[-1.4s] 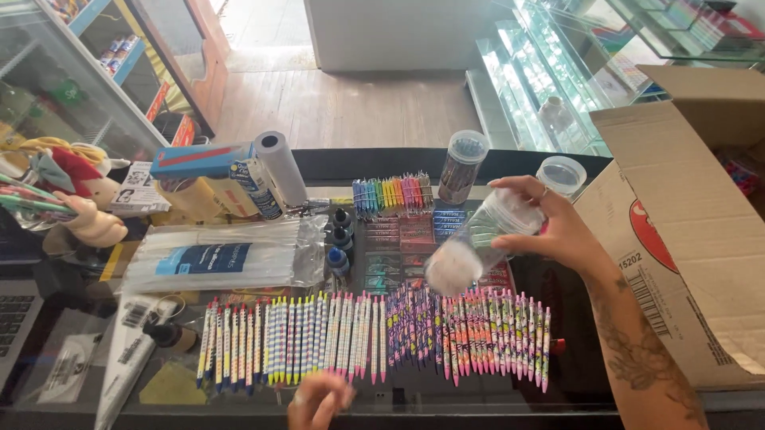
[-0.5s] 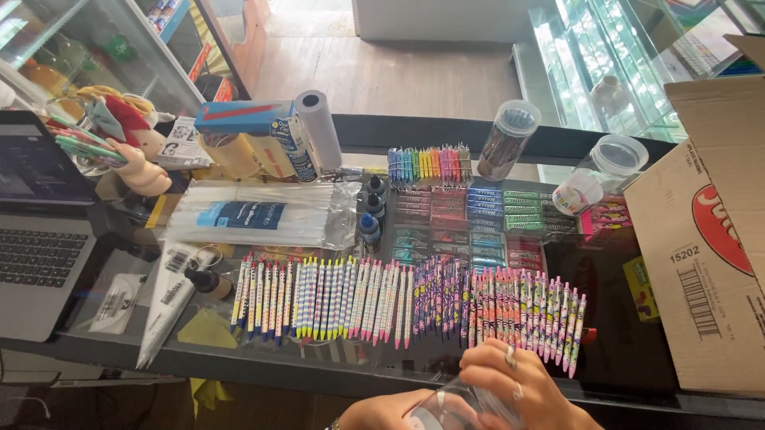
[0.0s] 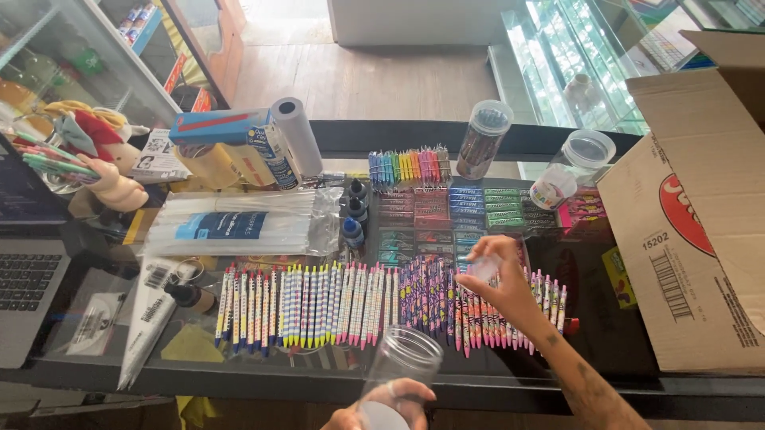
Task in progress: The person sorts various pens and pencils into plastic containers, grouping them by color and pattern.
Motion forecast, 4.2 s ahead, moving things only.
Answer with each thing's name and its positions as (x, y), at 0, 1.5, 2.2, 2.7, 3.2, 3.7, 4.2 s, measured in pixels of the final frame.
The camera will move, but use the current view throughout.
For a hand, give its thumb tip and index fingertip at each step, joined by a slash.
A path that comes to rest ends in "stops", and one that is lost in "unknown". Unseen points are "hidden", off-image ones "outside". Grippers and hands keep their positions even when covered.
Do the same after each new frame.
clear plastic jar: (398, 380) (382, 400) (335, 383) (340, 385) (340, 384) (338, 381) (330, 386)
round clear plastic lid: (485, 270) (452, 212) stops
left hand: (362, 417)/(429, 394) (407, 405)/(387, 363) (371, 398)/(327, 354) (372, 400)/(324, 360) (374, 402)/(336, 353) (375, 398)/(350, 359) (370, 400)/(347, 361)
right hand: (460, 277)/(483, 255) (591, 349)/(611, 339) (471, 360)/(502, 327) (535, 324)/(579, 314) (529, 326)/(581, 305) (517, 328)/(578, 302) (518, 321)/(566, 286)

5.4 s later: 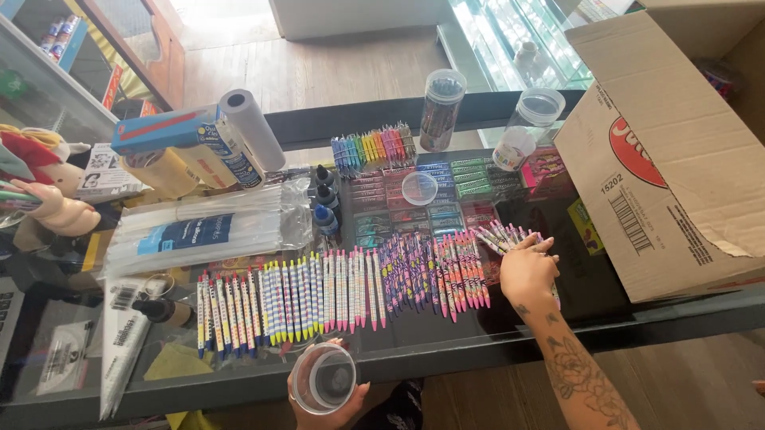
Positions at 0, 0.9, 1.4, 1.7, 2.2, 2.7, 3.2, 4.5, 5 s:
clear plastic jar: (325, 377) (331, 380) (345, 395) (349, 384) (348, 359) (358, 353) (363, 350) (366, 344) (368, 341)
bunch of white and green patterned pens with pink ends: (514, 251) (536, 235) (549, 237) (536, 264) (380, 328) (370, 305) (369, 306) (381, 309) (369, 326)
left hand: (366, 382)/(337, 349) (366, 381)/(335, 346) (372, 394)/(318, 368) (372, 385)/(318, 357) (375, 378)/(329, 330) (383, 373)/(344, 323) (385, 373)/(344, 323) (385, 366)/(349, 315) (385, 366)/(348, 315)
right hand: (521, 273)/(536, 236) (538, 232)/(548, 224) (544, 239)/(553, 224) (494, 284)/(501, 238) (336, 344)/(348, 316) (330, 329)/(338, 317) (341, 341)/(337, 315) (347, 321)/(358, 318) (349, 317)/(354, 321)

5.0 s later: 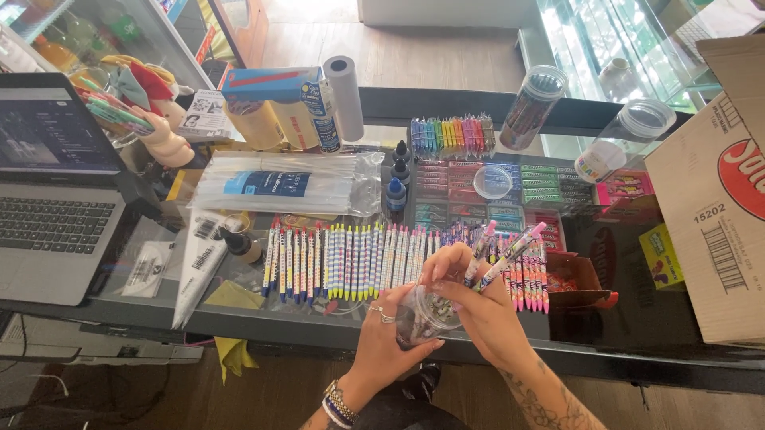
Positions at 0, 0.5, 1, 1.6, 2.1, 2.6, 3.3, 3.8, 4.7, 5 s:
clear plastic jar: (427, 314) (427, 314) (425, 328) (403, 323) (426, 308) (430, 314) (410, 311) (407, 305) (401, 311) (376, 295)
bunch of white and green patterned pens with pink ends: (460, 289) (435, 312) (430, 331) (404, 333) (429, 321) (429, 327) (412, 320) (407, 308) (401, 315) (377, 300)
left hand: (440, 341)/(412, 286) (439, 341)/(411, 286) (418, 330)/(399, 291) (417, 307)/(384, 279) (432, 299)/(408, 276) (434, 304)/(412, 280) (417, 303)/(396, 277) (413, 298)/(394, 273) (409, 304)/(393, 277) (399, 291)/(371, 261)
right hand: (433, 279)/(439, 284) (432, 278)/(440, 285) (509, 292)/(518, 275) (504, 344)/(510, 329) (437, 359)/(456, 312) (411, 377)/(424, 312) (395, 377)/(417, 316) (425, 364)/(412, 346) (400, 399)/(391, 345) (448, 398)/(438, 371)

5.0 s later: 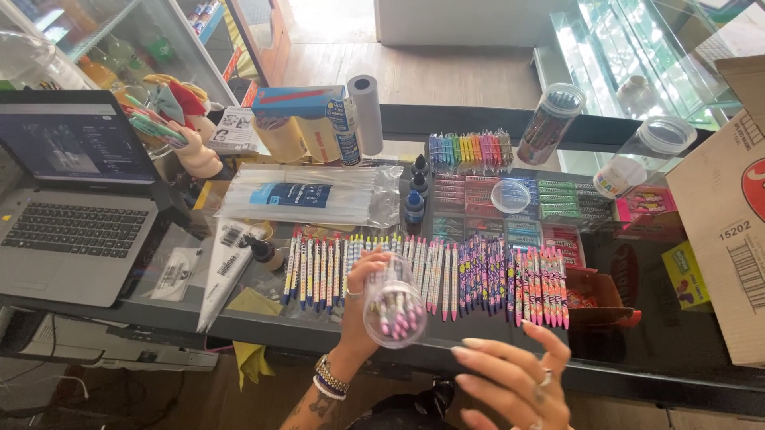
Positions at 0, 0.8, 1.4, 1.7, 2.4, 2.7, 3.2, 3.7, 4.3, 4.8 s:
clear plastic jar: (392, 305) (414, 307) (414, 307) (415, 327) (417, 336) (421, 338) (421, 338) (419, 337) (418, 336) (427, 334)
bunch of white and green patterned pens with pink ends: (393, 309) (417, 314) (417, 311) (417, 331) (419, 339) (423, 343) (423, 343) (421, 341) (420, 341) (429, 340)
bunch of pink and orange patterned pens: (540, 285) (540, 285) (540, 285) (539, 281) (551, 268) (562, 266) (602, 268) (594, 274) (610, 285) (692, 347)
left hand: (415, 301)/(388, 271) (422, 297)/(412, 270) (422, 314)/(396, 272) (424, 328)/(398, 294) (422, 332)/(401, 302) (424, 334)/(404, 303) (422, 333)/(404, 304) (420, 331)/(402, 303) (423, 332)/(402, 301) (431, 330)/(412, 294)
right hand: (465, 406)/(454, 379) (441, 360)/(446, 321) (567, 316)/(587, 301) (529, 295)/(577, 277) (536, 295)/(579, 271) (565, 285)/(580, 271) (574, 259)/(565, 269) (564, 266)/(566, 267) (569, 279)/(571, 275) (634, 352)/(576, 363)

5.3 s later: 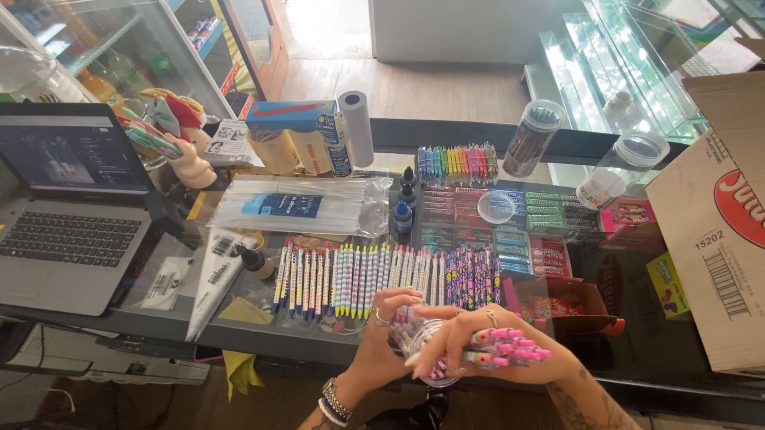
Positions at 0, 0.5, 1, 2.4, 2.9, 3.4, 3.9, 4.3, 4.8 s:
clear plastic jar: (423, 346) (425, 357) (431, 362) (403, 340) (423, 336) (428, 344) (428, 340) (427, 341) (418, 328)
bunch of white and green patterned pens with pink ends: (423, 352) hidden hidden (402, 346) (417, 343) (422, 352) (424, 346) (423, 347) (418, 333)
bunch of pink and orange patterned pens: (490, 350) (455, 363) (449, 360) (408, 349) (422, 341) (427, 348) (430, 344) (429, 344) (422, 330)
left hand: (436, 347)/(417, 304) (440, 352)/(425, 309) (437, 353)/(422, 311) (416, 328)/(391, 299) (426, 332)/(409, 301) (433, 333)/(419, 306) (432, 325)/(422, 304) (430, 329)/(417, 303) (422, 331)/(406, 285)
right hand: (453, 363)/(453, 372) (429, 358)/(423, 377) (436, 354)/(423, 383) (463, 381)/(457, 345) (436, 377)/(429, 332) (442, 369)/(428, 344) (441, 372)/(429, 323) (448, 374)/(436, 345) (496, 364)/(486, 346)

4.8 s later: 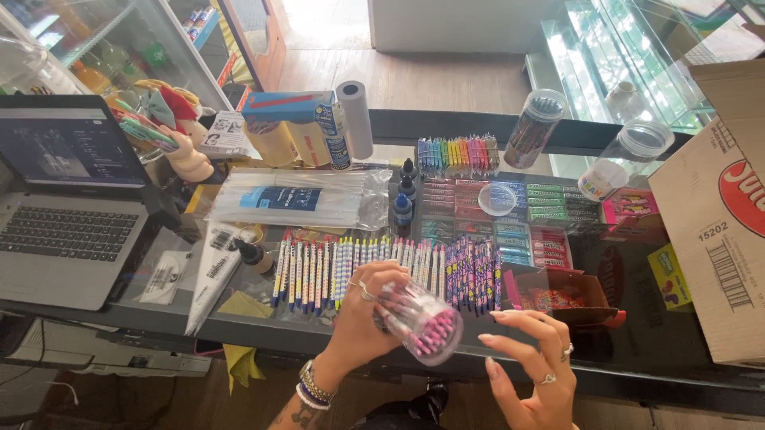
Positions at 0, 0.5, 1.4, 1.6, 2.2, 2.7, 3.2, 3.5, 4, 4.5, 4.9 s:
clear plastic jar: (416, 320) (384, 322) (418, 319) (420, 316) (377, 323) (384, 332) (390, 338) (390, 336) (392, 339) (388, 336) (387, 334)
bunch of white and green patterned pens with pink ends: (416, 325) (384, 331) (418, 327) (420, 324) (378, 328) (385, 338) (391, 342) (391, 342) (393, 343) (389, 341) (388, 339)
bunch of pink and orange patterned pens: (421, 322) (387, 331) (423, 326) (424, 321) (382, 327) (390, 337) (394, 341) (395, 341) (396, 342) (392, 340) (391, 338)
bunch of purple patterned pens: (472, 275) (472, 275) (472, 275) (472, 275) (471, 269) (473, 262) (476, 261) (469, 252) (471, 243) (536, 245) (541, 256)
left hand: (421, 323)/(404, 278) (403, 318)/(371, 283) (431, 319)/(409, 281) (430, 313)/(407, 278) (389, 315)/(357, 294) (391, 321)/(363, 305) (391, 324)/(369, 311) (389, 322)/(370, 312) (394, 325)/(372, 311) stops
right hand: (494, 356)/(485, 338) (509, 345)/(512, 327) (452, 358)/(446, 323) (436, 373)/(426, 327) (457, 294)/(508, 257) (466, 289)/(507, 250) (466, 288)/(517, 263) (454, 276)/(504, 249) (489, 258)/(501, 245) (505, 244)/(510, 253) (508, 253)/(513, 260)

